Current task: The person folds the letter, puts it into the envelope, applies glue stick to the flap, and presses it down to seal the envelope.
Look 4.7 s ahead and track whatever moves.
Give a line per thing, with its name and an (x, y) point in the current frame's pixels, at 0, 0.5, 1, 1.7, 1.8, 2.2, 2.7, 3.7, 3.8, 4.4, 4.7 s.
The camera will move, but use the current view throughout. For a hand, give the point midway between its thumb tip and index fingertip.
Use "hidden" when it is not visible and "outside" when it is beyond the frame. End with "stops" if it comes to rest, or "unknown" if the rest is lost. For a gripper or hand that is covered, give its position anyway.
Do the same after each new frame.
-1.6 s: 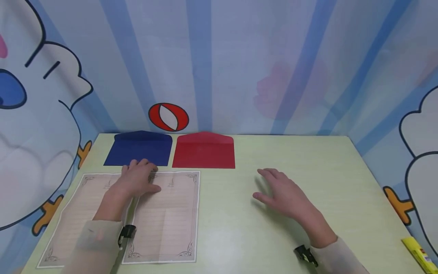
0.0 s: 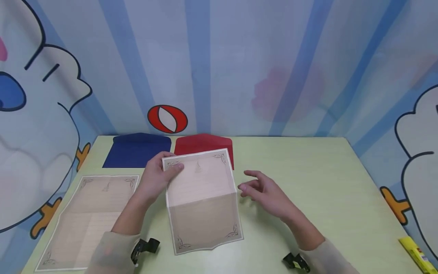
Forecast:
beige decorated letter paper: (203, 199) (225, 181) (228, 175) (227, 189) (229, 196) (229, 202) (226, 193) (221, 199) (221, 199) (230, 209) (235, 221)
left hand: (183, 160) (196, 158) (207, 168) (205, 174) (206, 178) (219, 187) (214, 175) (212, 179) (212, 178) (224, 187) (232, 198)
right hand: (239, 176) (249, 172) (255, 160) (254, 168) (253, 168) (241, 172) (236, 186) (243, 188) (244, 189) (236, 189) (233, 191)

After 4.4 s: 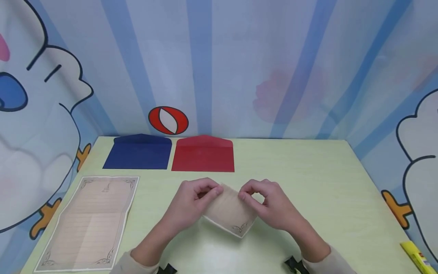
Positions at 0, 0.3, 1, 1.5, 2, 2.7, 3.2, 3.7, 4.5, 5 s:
beige decorated letter paper: (230, 211) (235, 224) (238, 197) (232, 217) (228, 198) (232, 177) (247, 165) stops
red envelope: (204, 155) (204, 155) (204, 155) (204, 155) (204, 155) (204, 155) (204, 154) (207, 177) (207, 191) (203, 177)
left hand: (224, 189) (232, 200) (216, 181) (227, 193) (218, 184) (211, 174) (199, 167) (195, 181) (185, 181) (183, 163)
right hand: (236, 191) (233, 193) (244, 177) (237, 188) (237, 180) (243, 179) (256, 170) stops

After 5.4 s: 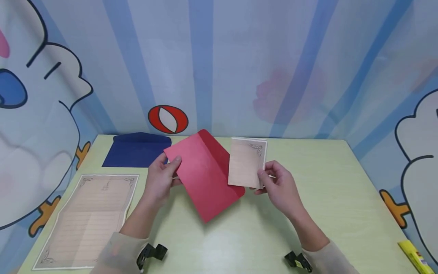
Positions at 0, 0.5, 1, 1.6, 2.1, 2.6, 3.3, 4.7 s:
beige decorated letter paper: (247, 163) (248, 162) (250, 158) (242, 170) (239, 172) (238, 170) (233, 167) hidden
red envelope: (207, 175) (208, 173) (209, 169) (213, 175) (218, 176) (220, 178) (221, 178) (225, 187)
left hand: (183, 152) (185, 151) (192, 156) (195, 158) (201, 161) (202, 164) (205, 168) (210, 174)
right hand: (255, 168) (256, 168) (256, 167) (247, 172) (246, 176) (247, 172) (240, 177) (235, 187)

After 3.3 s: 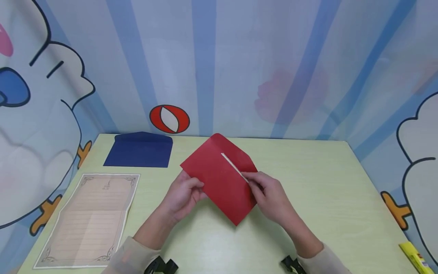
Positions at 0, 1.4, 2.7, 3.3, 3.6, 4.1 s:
red envelope: (222, 178) (226, 188) (224, 187) (218, 180) (216, 175) (225, 197)
left hand: (206, 168) (211, 174) (206, 165) (197, 162) (190, 163) (192, 193)
right hand: (242, 177) (236, 187) (239, 188) (242, 178) (249, 171) (254, 181)

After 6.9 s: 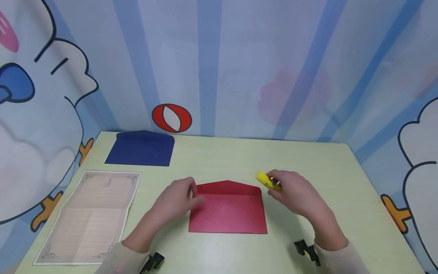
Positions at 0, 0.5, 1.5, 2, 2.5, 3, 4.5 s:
yellow glue stick: (271, 183) (237, 187) (232, 182) (224, 182) (222, 191) (204, 184) (219, 177)
yellow glue stick cap: (261, 177) (222, 184) (218, 178) (226, 177) (235, 185) (260, 173) hidden
left hand: (202, 194) (225, 182) (225, 179) (231, 179) (229, 191) (216, 183) (217, 172)
right hand: (263, 183) (233, 185) (228, 181) (227, 182) (229, 185) (250, 172) unknown

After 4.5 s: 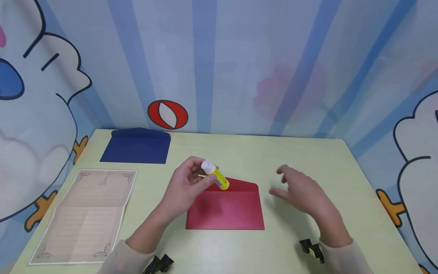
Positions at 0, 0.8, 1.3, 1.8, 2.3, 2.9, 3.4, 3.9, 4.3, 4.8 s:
yellow glue stick: (216, 175) (223, 180) stops

